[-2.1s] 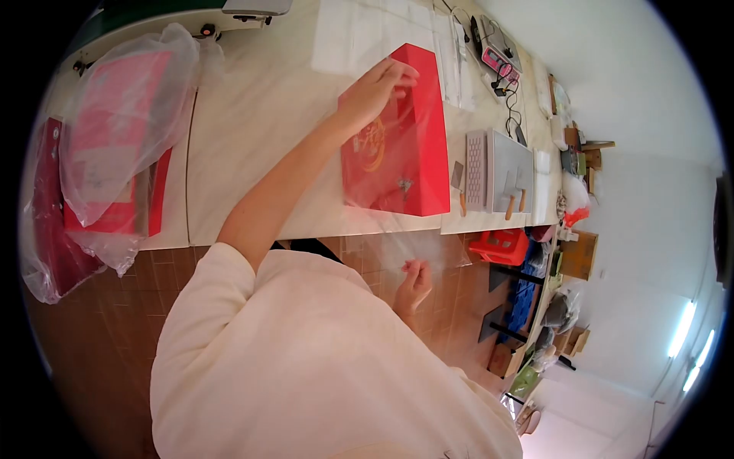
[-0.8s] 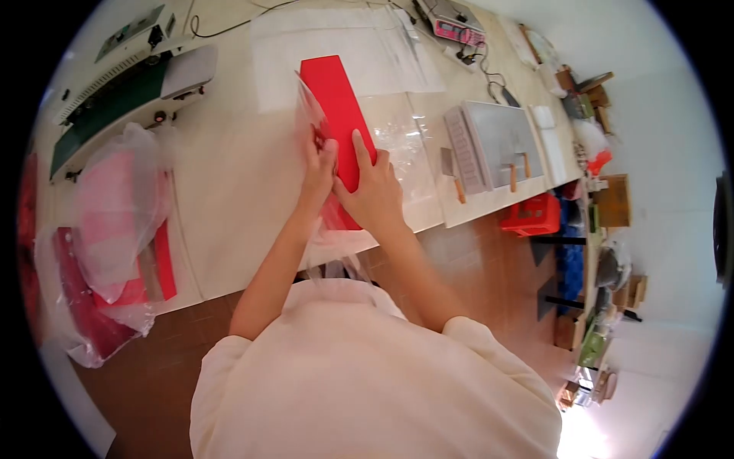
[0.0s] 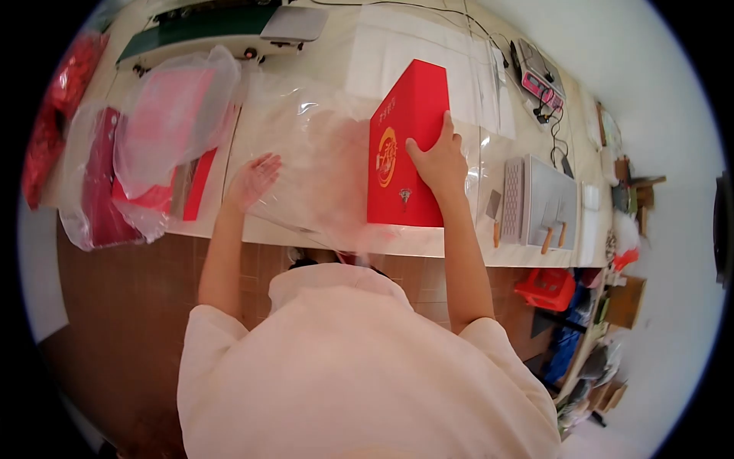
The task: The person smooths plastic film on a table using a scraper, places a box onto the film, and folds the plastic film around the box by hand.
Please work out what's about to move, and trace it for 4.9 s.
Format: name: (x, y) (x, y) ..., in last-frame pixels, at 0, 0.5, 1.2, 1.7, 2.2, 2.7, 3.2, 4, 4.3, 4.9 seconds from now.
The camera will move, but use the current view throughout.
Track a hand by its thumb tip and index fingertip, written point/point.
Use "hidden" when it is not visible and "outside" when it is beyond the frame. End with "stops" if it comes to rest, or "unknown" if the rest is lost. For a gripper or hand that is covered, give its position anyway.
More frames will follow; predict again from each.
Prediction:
red gift box: (408, 149) (435, 139) (412, 158) (419, 151) (419, 151) (419, 151) (419, 151) (419, 151) (417, 157) (400, 164)
clear plastic film: (315, 166) (317, 174) (306, 181) (313, 177) (343, 177) (383, 175) (399, 161) (400, 192) (405, 203) (412, 185)
left hand: (257, 157)/(271, 153) (245, 167)/(254, 164) (242, 167)/(253, 167) (265, 173)/(264, 177) (349, 147)/(343, 157) (434, 142)/(417, 155) (445, 155)/(452, 162) (395, 273)/(390, 263) (451, 309)/(449, 299) (308, 126)/(314, 136)
right hand: (407, 144)/(449, 115) (466, 134)/(494, 93) (445, 140)/(415, 143) (340, 228)/(335, 177) (313, 218)/(367, 192) (351, 214)/(434, 192) (429, 178)/(449, 160) (445, 131)/(453, 117) (427, 148)/(443, 127) (414, 198)/(419, 147)

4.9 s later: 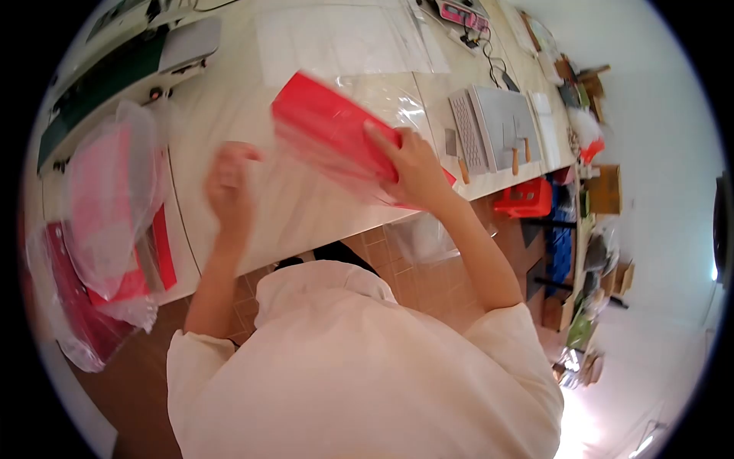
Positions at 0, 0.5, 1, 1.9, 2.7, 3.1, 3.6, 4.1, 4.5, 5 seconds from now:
red gift box: (350, 143) (342, 222) (367, 195) (354, 211) (339, 227) (331, 217) (352, 180) (348, 162) stops
clear plastic film: (373, 166) (340, 158) (338, 168) (392, 159) (374, 195) (347, 194) (365, 173) (371, 165) (377, 167) (383, 170)
left hand: (245, 155)/(255, 161) (310, 99)/(312, 82) (326, 104)/(325, 91) (359, 166)/(361, 164) (231, 177)/(224, 171) (219, 186)/(238, 173) (207, 164)/(227, 171) (250, 137)/(256, 153) (236, 153)/(252, 167) (305, 169)/(294, 130)
right hand: (379, 176)/(368, 126) (387, 232)/(358, 210) (396, 199)/(376, 170) (410, 210)/(405, 176) (413, 228)/(408, 206) (404, 222)/(386, 181) (427, 191)/(414, 144) (426, 179)/(414, 134) (433, 182)/(430, 143) (440, 181)/(439, 153)

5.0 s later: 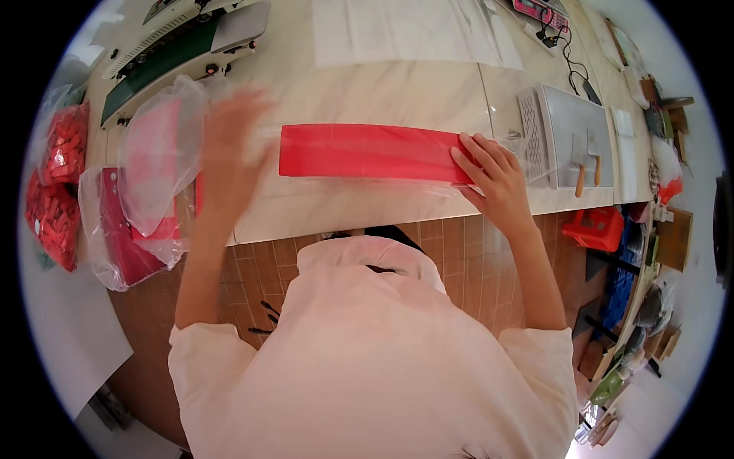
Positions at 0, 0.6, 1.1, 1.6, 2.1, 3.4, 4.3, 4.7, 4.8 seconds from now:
red gift box: (374, 153) (404, 154) (406, 154) (402, 153) (400, 154) (372, 154) (380, 163) (367, 157) (366, 156)
clear plastic film: (390, 161) (440, 163) (438, 163) (426, 169) (436, 188) (377, 180) (382, 186) (369, 187) (371, 185)
left hand: (288, 152)/(279, 115) (359, 187)/(372, 132) (360, 190)/(368, 134) (357, 189)/(371, 136) (352, 204)/(370, 140) (340, 195)/(333, 192) (323, 190)/(334, 168) (319, 197)/(322, 188) (316, 194)/(318, 186)
right hand: (460, 184)/(456, 150) (545, 151)/(540, 145) (534, 169)/(530, 146) (535, 193)/(532, 186) (548, 242)/(555, 243) (406, 184)/(380, 149) (416, 187)/(391, 138) (424, 187)/(380, 142) (422, 182)/(376, 139)

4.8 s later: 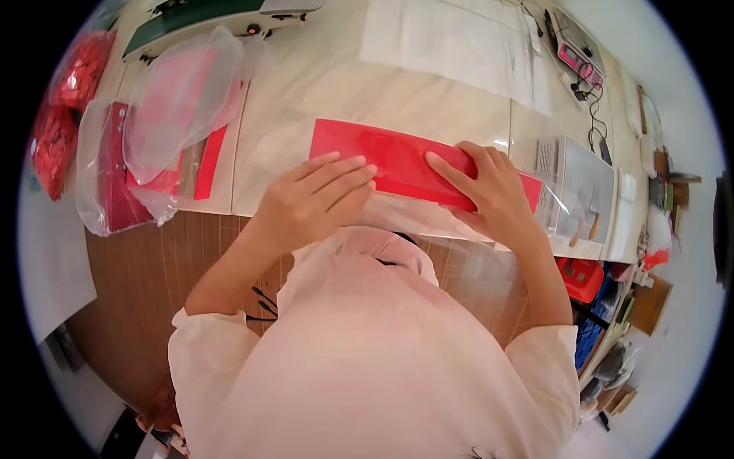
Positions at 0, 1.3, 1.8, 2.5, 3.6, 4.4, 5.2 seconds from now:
red gift box: (415, 168) (397, 161) (408, 158) (419, 163) (398, 174) (383, 175) (383, 175)
clear plastic film: (413, 197) (435, 190) (410, 187) (396, 189) (377, 195) (419, 183) (386, 173)
left hand: (358, 191)/(363, 184) (363, 168)/(364, 164) (357, 174)/(357, 172) (362, 188)/(363, 186) (340, 186)/(338, 181) (339, 182)/(338, 176) (331, 186)/(331, 170)
right hand: (453, 205)/(429, 155) (450, 196)/(459, 158) (434, 190)/(430, 140) (432, 202)/(409, 161) (420, 206)/(405, 168) (506, 237)/(509, 231) (413, 184)/(424, 184)

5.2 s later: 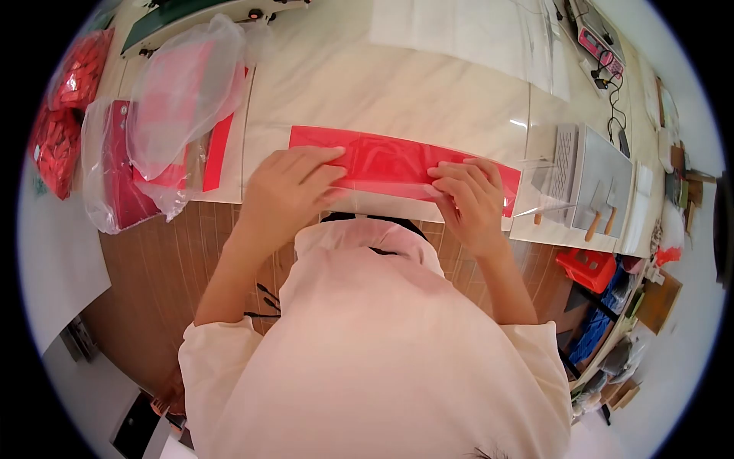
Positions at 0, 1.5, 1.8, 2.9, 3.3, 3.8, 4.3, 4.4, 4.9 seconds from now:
clear plastic film: (399, 172) (418, 178) (426, 184) (390, 164) (379, 160) (378, 156) (379, 157) (380, 162) (394, 178)
left hand: (340, 186)/(339, 170) (369, 179)/(368, 170) (363, 170)/(367, 162) (320, 160)/(319, 151) (307, 150)/(300, 146) (312, 141)/(300, 138) (311, 152)/(304, 143) (321, 166)/(316, 149) (322, 186)/(327, 161)
right hand: (427, 183)/(439, 184) (452, 232)/(457, 189) (512, 227)/(517, 218) (427, 154)/(436, 156) (425, 148)/(433, 153) (425, 143)/(433, 147) (425, 146)/(432, 150) (425, 151)/(432, 155) (445, 220)/(461, 182)

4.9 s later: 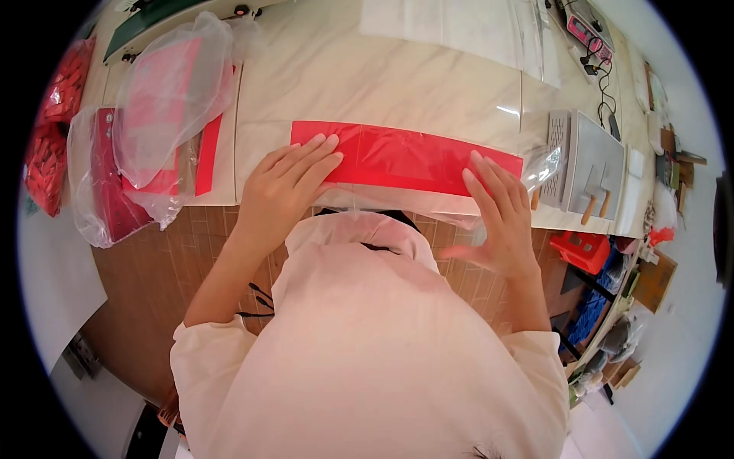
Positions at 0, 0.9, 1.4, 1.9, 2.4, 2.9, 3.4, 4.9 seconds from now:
clear plastic film: (401, 172) (418, 185) (422, 187) (391, 190) (399, 185) (403, 189) (399, 186) (418, 194)
left hand: (327, 183)/(332, 158) (339, 193)/(350, 170) (365, 190)/(379, 172) (361, 199)/(371, 183) (363, 200)/(371, 188) (346, 188)/(359, 155) (343, 187)/(359, 157) (348, 182)/(366, 158)
right hand: (454, 212)/(470, 173) (481, 211)/(492, 208) (527, 209)/(539, 188) (412, 170)/(407, 148) (428, 195)/(428, 145) (443, 200)/(441, 166) (531, 175)/(514, 167) (526, 183)/(515, 188)

